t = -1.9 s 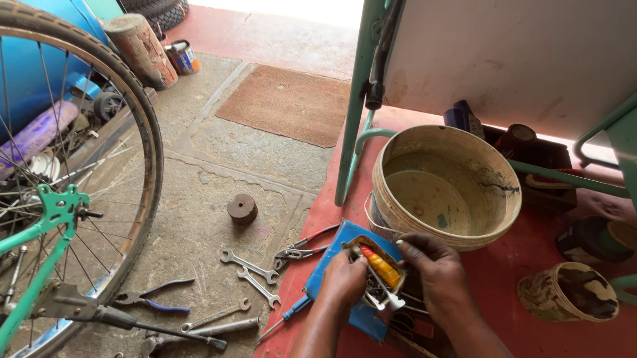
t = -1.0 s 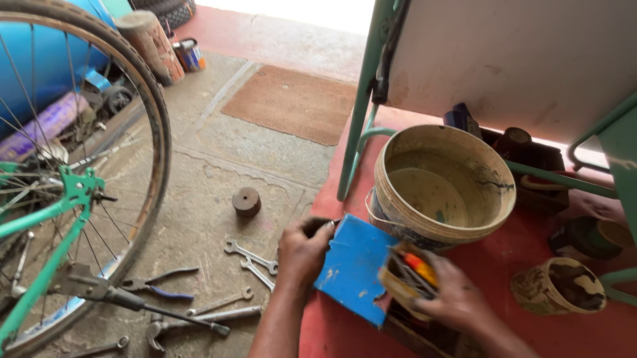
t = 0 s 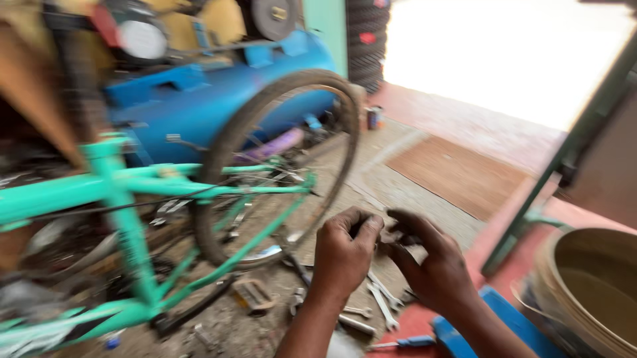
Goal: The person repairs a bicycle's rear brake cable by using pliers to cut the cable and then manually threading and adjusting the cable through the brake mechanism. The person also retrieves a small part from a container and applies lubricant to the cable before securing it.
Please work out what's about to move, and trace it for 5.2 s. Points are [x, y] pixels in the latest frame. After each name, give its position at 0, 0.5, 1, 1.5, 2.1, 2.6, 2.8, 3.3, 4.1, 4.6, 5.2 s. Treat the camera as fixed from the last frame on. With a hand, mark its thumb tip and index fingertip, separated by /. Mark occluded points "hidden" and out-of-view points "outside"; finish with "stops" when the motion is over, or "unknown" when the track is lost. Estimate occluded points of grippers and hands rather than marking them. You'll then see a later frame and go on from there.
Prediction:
small metal cable fitting: [380, 231] [213, 151] [200, 142] [187, 132] [211, 121] [226, 119] [224, 121] [223, 125] hidden hidden hidden
black rear brake cable: [169, 200] [169, 200] [155, 206] [124, 207] [125, 201] [140, 202] [139, 201] [139, 201] [157, 203] [143, 199] [129, 200]
left hand: [377, 217]/[379, 226] [202, 162]/[205, 157] [218, 175]/[217, 174] [165, 131]/[180, 118] [186, 131]/[199, 127] [210, 150]/[216, 133] [215, 153]/[220, 133] [219, 157]/[224, 133] [238, 187]/[239, 175] [215, 159]/[216, 156] [206, 170]/[207, 162]
right hand: [392, 248]/[394, 215] [230, 151]/[232, 145] [270, 150]/[266, 154] [205, 148]/[200, 142] [223, 115]/[220, 100] [240, 119]/[229, 111] [233, 119]/[220, 111] [225, 126]/[222, 116] [237, 95]/[236, 95] [236, 144]/[236, 132] [221, 158]/[216, 147]

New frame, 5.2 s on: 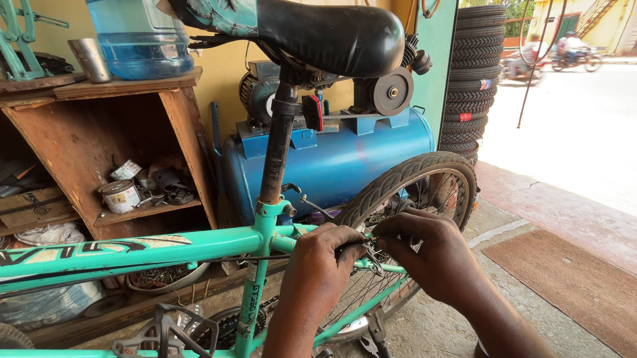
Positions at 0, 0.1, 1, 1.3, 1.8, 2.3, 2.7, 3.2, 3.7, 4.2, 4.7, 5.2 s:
black rear brake cable: [273, 258] [272, 259] [267, 283] [268, 287] [253, 292] [245, 292] [249, 288] [253, 287] [259, 286] [258, 288] [261, 285] [275, 288]
left hand: [361, 250]/[360, 241] [362, 249]/[362, 240] [354, 255]/[355, 256] [350, 260]/[349, 259] [324, 247]/[322, 250] [323, 255]/[320, 258] [326, 251]/[324, 254] [330, 245]/[329, 251] [334, 243]/[334, 251] [323, 235]/[321, 230] [333, 260]/[325, 239] [354, 249]/[353, 244]
right hand: [381, 242]/[375, 229] [380, 242]/[376, 232] [410, 243]/[410, 238] [400, 232]/[406, 207] [360, 265]/[360, 253] [347, 259]/[336, 242] [344, 252]/[343, 243] [343, 254]/[341, 248] [345, 254]/[341, 250] [346, 257]/[343, 237] [344, 254]/[342, 239] [362, 251]/[346, 232]

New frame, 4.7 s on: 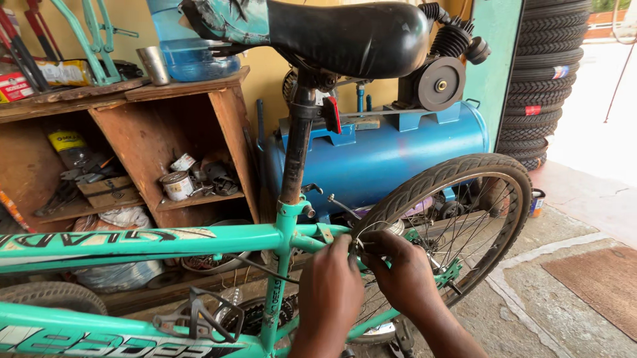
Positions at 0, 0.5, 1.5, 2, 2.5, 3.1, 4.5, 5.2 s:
black rear brake cable: [282, 276] [296, 280] [290, 275] [288, 266] [284, 268] [290, 260] [305, 265] [305, 265]
left hand: [352, 259]/[346, 237] [377, 250]/[377, 245] [371, 251]/[371, 244] [346, 251]/[296, 235] [342, 248]/[312, 232] [261, 248]/[269, 245] [325, 201]/[318, 177] [321, 205]/[326, 192]
right hand: [365, 255]/[365, 238] [384, 253]/[369, 232] [347, 207]/[347, 206] [342, 197]/[343, 195] [339, 200]/[341, 198] [344, 199]/[346, 197] [352, 197]/[355, 193] [353, 201]/[355, 197]

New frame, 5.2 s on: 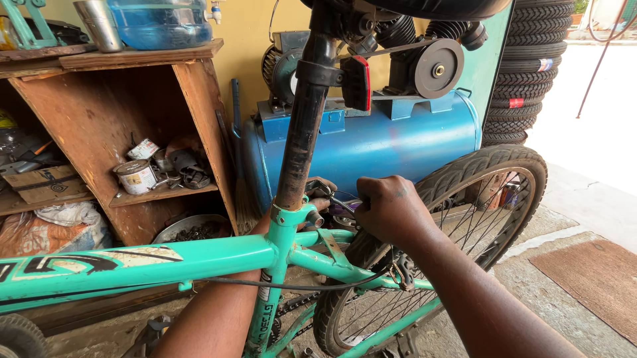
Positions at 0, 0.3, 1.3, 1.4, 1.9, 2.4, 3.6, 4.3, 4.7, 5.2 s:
left hand: [319, 208]/[324, 192] [318, 209]/[323, 194] [319, 199]/[323, 186] [319, 200]/[323, 187] [319, 196]/[322, 185] [317, 197]/[320, 187] [311, 193]/[317, 187] [304, 189]/[307, 182] [306, 204]/[305, 197] [308, 194]/[310, 182]
right hand: [364, 206]/[367, 201] [363, 206]/[367, 200] [362, 208]/[366, 204] [363, 208]/[366, 204] [363, 216]/[368, 212] [363, 209]/[367, 207] [356, 219]/[355, 218] [365, 210]/[334, 198] [341, 219]/[336, 204] [328, 206]/[332, 200]

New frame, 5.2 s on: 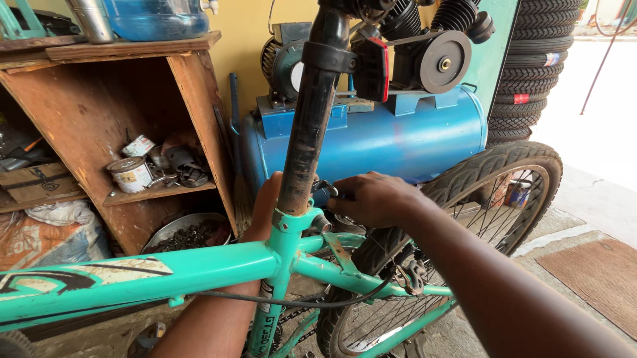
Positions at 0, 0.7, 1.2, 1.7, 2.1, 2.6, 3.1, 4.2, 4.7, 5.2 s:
left hand: [310, 192]/[312, 180] [295, 194]/[298, 200] [292, 194]/[298, 195] [291, 179]/[305, 181] [304, 184]/[309, 179] [305, 170]/[317, 177] [302, 174]/[311, 176] [304, 170]/[314, 174] [308, 169]/[317, 167] [302, 179]/[320, 180]
right hand: [332, 206]/[337, 199] [329, 200]/[324, 198] [329, 201]/[325, 194] [414, 300]/[359, 215] [410, 301]/[370, 255] [403, 297]/[382, 226] [358, 211]/[345, 182] [331, 203]/[344, 198] [342, 187]/[345, 183] [482, 314]/[492, 324]

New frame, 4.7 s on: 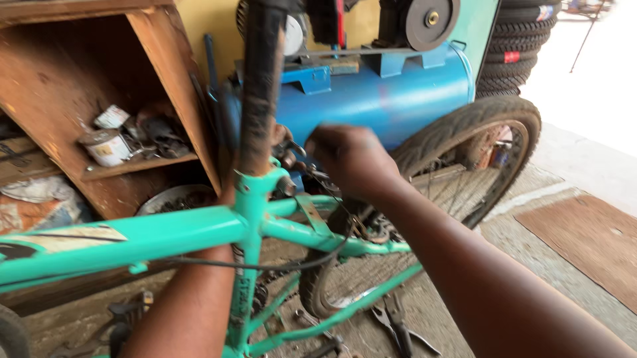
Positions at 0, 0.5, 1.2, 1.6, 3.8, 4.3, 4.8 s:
right hand: [306, 145]/[310, 142] [453, 265]/[462, 274] [313, 339]/[316, 334] [290, 302]/[294, 298] unknown

